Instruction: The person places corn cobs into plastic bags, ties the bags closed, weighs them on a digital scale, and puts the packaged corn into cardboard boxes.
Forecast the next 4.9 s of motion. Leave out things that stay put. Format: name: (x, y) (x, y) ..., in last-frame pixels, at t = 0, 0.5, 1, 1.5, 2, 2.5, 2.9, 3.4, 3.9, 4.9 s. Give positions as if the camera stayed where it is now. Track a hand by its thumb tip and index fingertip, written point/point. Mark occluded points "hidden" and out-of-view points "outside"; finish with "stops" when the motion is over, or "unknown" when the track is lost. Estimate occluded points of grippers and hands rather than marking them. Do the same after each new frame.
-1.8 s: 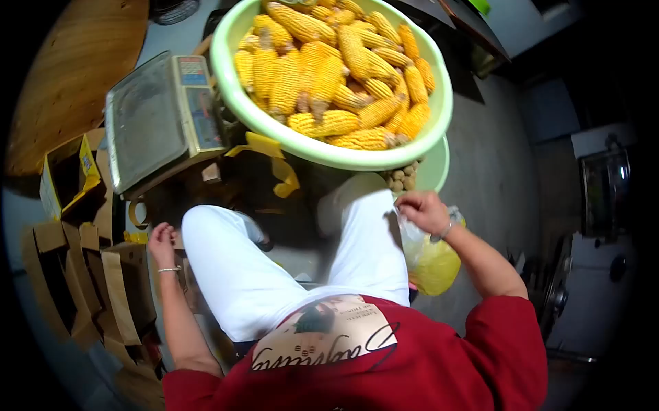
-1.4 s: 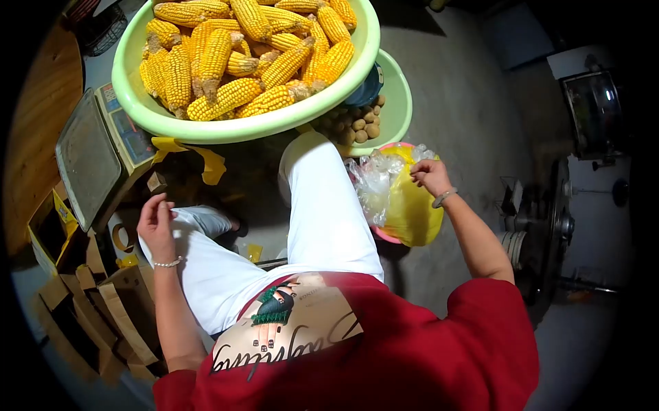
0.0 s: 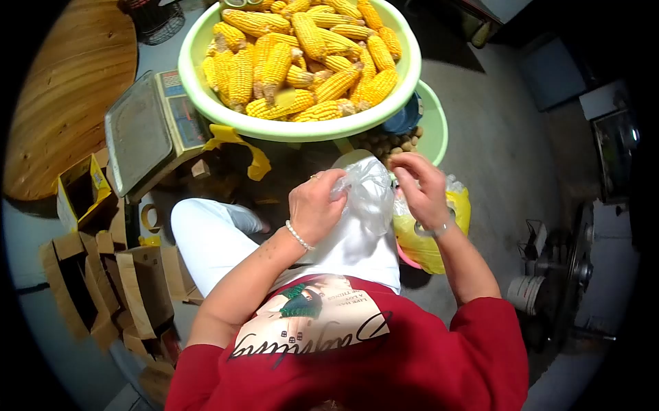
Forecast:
clear plastic bag: (366, 195) (317, 217) (306, 201) (317, 189) (336, 225) (340, 190) (332, 59) (296, 79) (283, 88) (286, 93)
yellow corn cob: (309, 36) (309, 36) (309, 36) (309, 36) (309, 36) (309, 36) (309, 36) (309, 36) (304, 32) (289, 46)
left hand: (345, 192)/(344, 175) (296, 210)/(301, 201) (253, 191)/(263, 184) (258, 196)/(263, 191) (309, 214)/(311, 213) (269, 132)/(281, 129) (216, 42)/(228, 35) (248, 93)/(243, 88) (248, 93)/(248, 91) (246, 79)/(247, 79)
right hand: (396, 177)/(394, 163) (360, 226)/(344, 214) (374, 216)/(366, 206) (373, 200)/(371, 197) (376, 224)/(354, 202) (394, 82)/(377, 78) (381, 81)/(371, 77) (328, 29)/(330, 23) (294, 37)/(313, 19) (302, 62)/(275, 21)

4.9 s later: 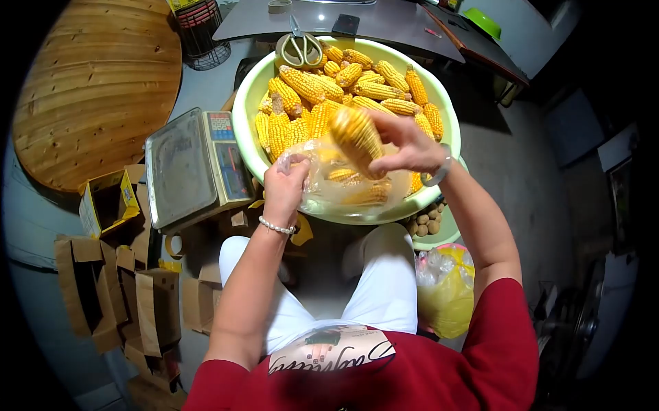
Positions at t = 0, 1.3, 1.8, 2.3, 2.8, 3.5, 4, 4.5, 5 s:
clear plastic bag: (345, 182) (360, 177) (367, 164) (375, 151) (374, 156) (314, 134) (173, 134) (164, 145) (172, 161)
yellow corn cob: (357, 142) (359, 180) (357, 180) (364, 179) (365, 176) (316, 163) (180, 160) (170, 154) (177, 172)
left hand: (309, 161)/(309, 160) (297, 170)/(300, 160) (287, 137)/(295, 125) (312, 95)/(321, 85) (414, 103)/(413, 75) outside/(305, 20) (124, 68)/(138, 72) (128, 113)/(135, 114) (142, 121)/(142, 120)
right hand: (372, 169)/(349, 117) (435, 181)/(439, 180) (466, 156)/(466, 156) (463, 133)/(461, 128) (443, 98)/(440, 91) (423, 142)/(416, 136) (391, 185)/(386, 181) stops

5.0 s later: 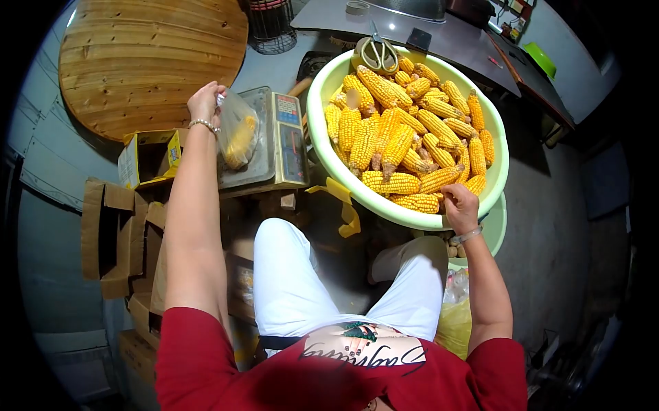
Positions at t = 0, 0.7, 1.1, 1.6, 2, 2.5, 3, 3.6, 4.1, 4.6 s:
left hand: (217, 84)/(217, 83) (320, 226)/(333, 219) outside outside outside outside outside outside (346, 402)/(359, 398) (298, 240)/(304, 231)

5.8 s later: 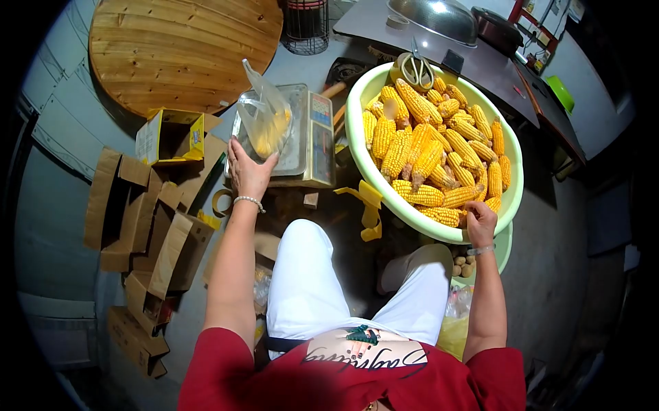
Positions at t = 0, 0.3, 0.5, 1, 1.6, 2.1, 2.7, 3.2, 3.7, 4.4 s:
clear plastic bag: (266, 117) (266, 112) (267, 114) (270, 120) (278, 125) (276, 124) (261, 135) (238, 165) (311, 166) (455, 201)
yellow corn cob: (272, 132) (275, 126) (279, 129) (273, 132) (276, 133) (276, 136) (264, 147) (242, 178) (304, 181) (448, 208)
left hand: (274, 155)/(233, 138) (281, 129)/(234, 118) (279, 116)/(232, 105) (278, 97)/(244, 78) (285, 98)/(282, 95) (266, 93)/(270, 88) (247, 98)/(250, 95) (226, 125)/(230, 123) (327, 112)/(326, 108) (460, 169)/(463, 164)
right hand: (471, 211)/(468, 206) (471, 212)/(469, 207) (471, 212)/(469, 207) (472, 211)/(468, 206) (472, 211)/(468, 206) (470, 212)/(468, 207) (470, 211)/(467, 205) (472, 209)/(468, 205) (461, 190)/(463, 178) (478, 189)/(465, 178)

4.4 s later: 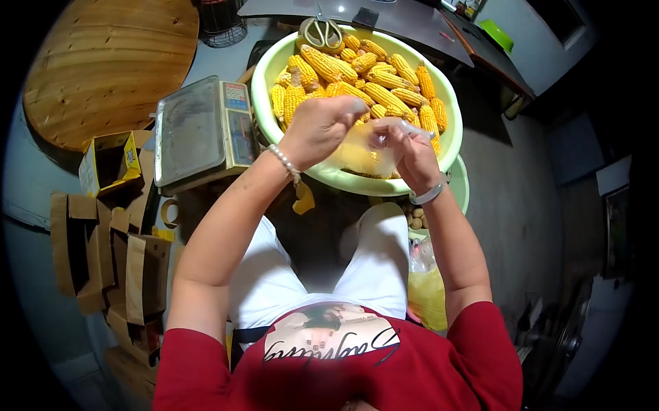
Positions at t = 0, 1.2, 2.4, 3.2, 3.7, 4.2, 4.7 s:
left hand: (358, 112)/(363, 106) (375, 117)/(363, 104) (358, 126)/(366, 114) (331, 124)/(329, 122) (368, 116)/(374, 108) (347, 146)/(349, 130) (369, 146)/(365, 140)
right hand: (391, 130)/(374, 123) (398, 102)/(385, 108) (376, 133)/(367, 122) (376, 153)/(370, 144) (371, 132)/(362, 120) (374, 127)/(368, 124) (386, 113)/(373, 113)

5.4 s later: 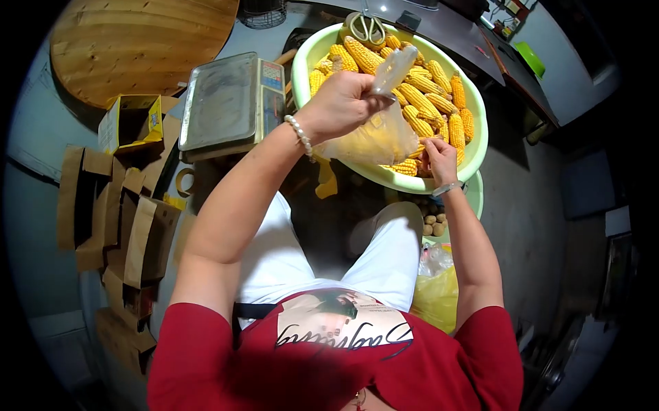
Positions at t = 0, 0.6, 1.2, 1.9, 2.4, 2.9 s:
clear plastic bag: (373, 132) (190, 198) (194, 249) (221, 236) (225, 239) (226, 240)
yellow corn cob: (371, 142) (194, 197) (202, 250) (225, 235) stops
left hand: (386, 103)/(387, 105) (176, 186)/(178, 191) (179, 242)/(181, 243) (212, 235)/(216, 233) (220, 239)/(224, 237) (232, 254)/(228, 253)
right hand: (425, 140)/(420, 143) (395, 142)/(394, 142) (393, 145)/(391, 144) stops

